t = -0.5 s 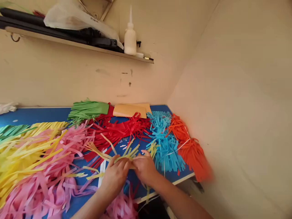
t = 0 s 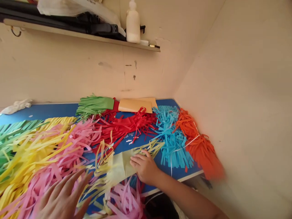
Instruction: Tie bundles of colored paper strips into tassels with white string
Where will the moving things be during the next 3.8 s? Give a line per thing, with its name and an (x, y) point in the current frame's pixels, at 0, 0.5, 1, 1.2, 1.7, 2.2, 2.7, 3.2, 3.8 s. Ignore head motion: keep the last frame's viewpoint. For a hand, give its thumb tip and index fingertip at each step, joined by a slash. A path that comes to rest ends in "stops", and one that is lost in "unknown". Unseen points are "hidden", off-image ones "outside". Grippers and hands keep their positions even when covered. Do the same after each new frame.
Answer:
yellow fringed tissue paper sheet: (121, 166) (129, 159) (130, 159) (130, 160) (130, 159) (132, 158) (130, 157) (127, 156) (130, 158)
right hand: (133, 169)/(128, 163) (136, 166)/(135, 164) (137, 155)/(139, 157) (138, 155)/(139, 156) (138, 154)/(140, 153) (137, 164)/(136, 161) (142, 155)/(139, 157) (133, 162)/(131, 159) (137, 154)/(141, 157)

